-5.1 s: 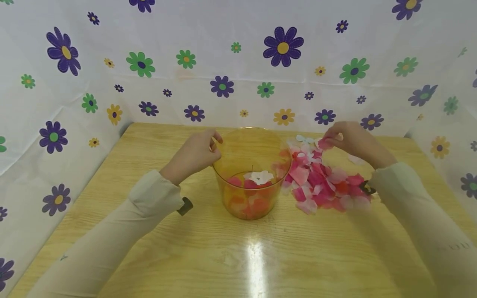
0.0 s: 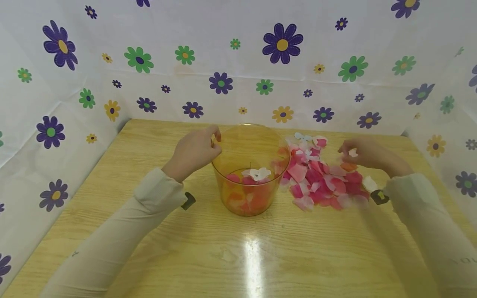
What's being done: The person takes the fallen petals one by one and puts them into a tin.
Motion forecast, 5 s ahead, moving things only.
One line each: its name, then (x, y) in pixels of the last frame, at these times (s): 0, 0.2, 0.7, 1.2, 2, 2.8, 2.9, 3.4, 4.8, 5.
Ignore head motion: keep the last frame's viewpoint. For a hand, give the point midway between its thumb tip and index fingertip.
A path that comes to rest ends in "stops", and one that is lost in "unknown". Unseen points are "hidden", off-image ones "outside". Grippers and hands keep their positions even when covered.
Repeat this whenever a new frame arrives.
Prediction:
red-orange petal: (348, 166) (345, 173) (353, 170) (350, 181) (270, 143) (260, 174) stops
right hand: (327, 160) (326, 167) (334, 168) (333, 177) (263, 148) (301, 135) (310, 134) (312, 154) (305, 165) (305, 162)

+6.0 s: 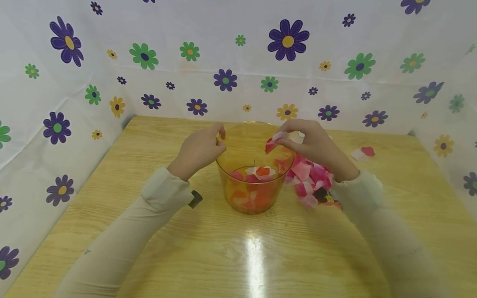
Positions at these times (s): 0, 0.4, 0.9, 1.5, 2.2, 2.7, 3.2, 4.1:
pink and white petal bunch: (274, 142) (265, 173) stops
rose pink petal: hidden hidden hidden hidden hidden (329, 163) (324, 137) (244, 166)
right hand: (267, 142) (265, 147) (292, 149) (319, 145) (309, 166) (312, 165) (312, 138) (279, 139)

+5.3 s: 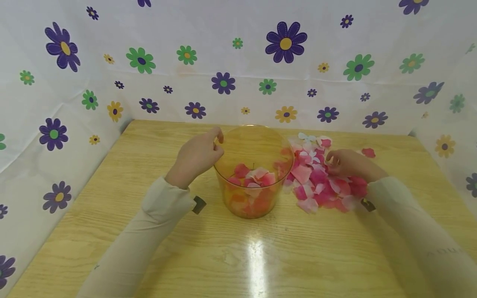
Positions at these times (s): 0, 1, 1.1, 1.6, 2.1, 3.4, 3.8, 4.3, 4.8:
magenta petal: (332, 167) (322, 145) (316, 138) (266, 150) hidden hidden hidden hidden hidden
right hand: (312, 167) (310, 148) (303, 143) (259, 145) (278, 141) (333, 165) (328, 173) (328, 179) (325, 177)

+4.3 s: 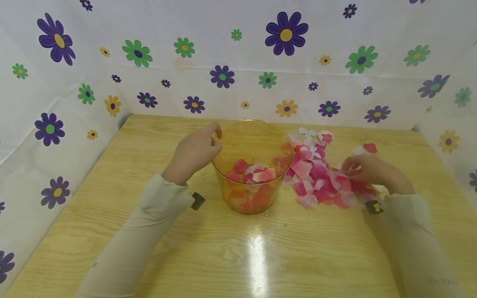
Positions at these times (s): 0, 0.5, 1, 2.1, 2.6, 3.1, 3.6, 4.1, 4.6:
pale pink petal: (347, 170) (344, 169) (346, 153) (249, 178) stops
right hand: (328, 175) (325, 173) (329, 156) (252, 149) (306, 139) (315, 155) (302, 166) (305, 164) (302, 171)

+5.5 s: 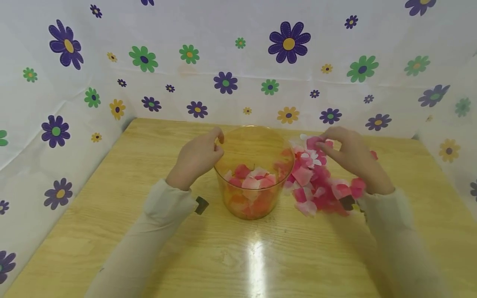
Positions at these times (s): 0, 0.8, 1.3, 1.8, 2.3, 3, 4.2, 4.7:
pink petal with pale edge: (314, 143) (266, 175) stops
coral and magenta petal bunch: (303, 175) (303, 175) (303, 175) (303, 175) (303, 175) (301, 171) (310, 142) (257, 144)
right hand: (300, 148) (281, 140) (306, 159) (305, 171) (303, 175) (289, 173) (295, 146) (248, 148)

